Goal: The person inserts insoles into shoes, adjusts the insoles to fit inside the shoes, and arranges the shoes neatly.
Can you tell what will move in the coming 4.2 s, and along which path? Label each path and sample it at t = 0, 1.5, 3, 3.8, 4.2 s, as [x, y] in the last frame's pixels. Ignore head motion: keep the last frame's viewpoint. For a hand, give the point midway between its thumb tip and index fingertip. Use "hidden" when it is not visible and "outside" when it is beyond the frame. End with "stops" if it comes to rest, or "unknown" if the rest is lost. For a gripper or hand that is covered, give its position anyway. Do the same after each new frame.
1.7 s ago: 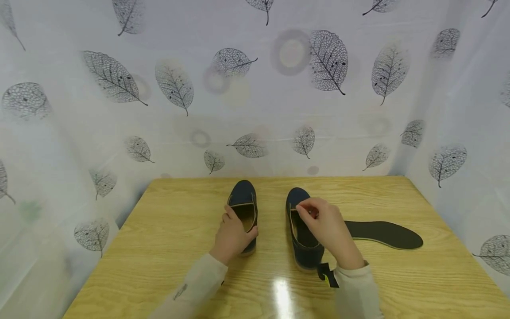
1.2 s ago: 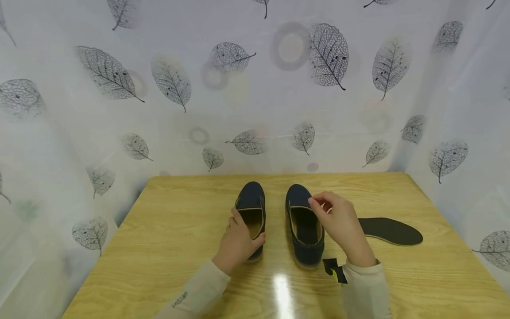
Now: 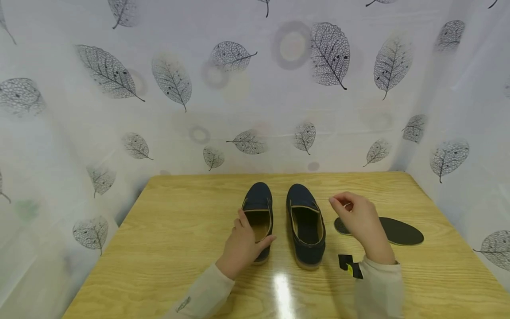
black insole: [382, 229] [379, 229] [336, 203] [310, 229] [290, 207]
left hand: [256, 223] [243, 217] [297, 218] [289, 221] [272, 204]
right hand: [330, 199] [346, 225] [346, 201] [323, 231] [329, 205]

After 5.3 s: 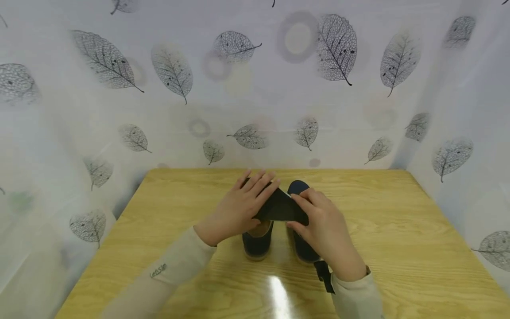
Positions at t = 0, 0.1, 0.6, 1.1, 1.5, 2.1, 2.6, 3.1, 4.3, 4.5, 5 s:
navy slip-on shoe: [257, 228] [257, 228] [257, 228] [257, 228] [247, 217] stops
black insole: [280, 206] [280, 208] [284, 209] [302, 208] [284, 261] [260, 240] [258, 230] [256, 226] [254, 222] stops
left hand: [270, 204] [269, 205] [267, 208] [248, 191] [252, 205] stops
right hand: [290, 211] [289, 211] [280, 209] [301, 211] [278, 249] [257, 236] [254, 225] [249, 237] [249, 230] [250, 241] [256, 234]

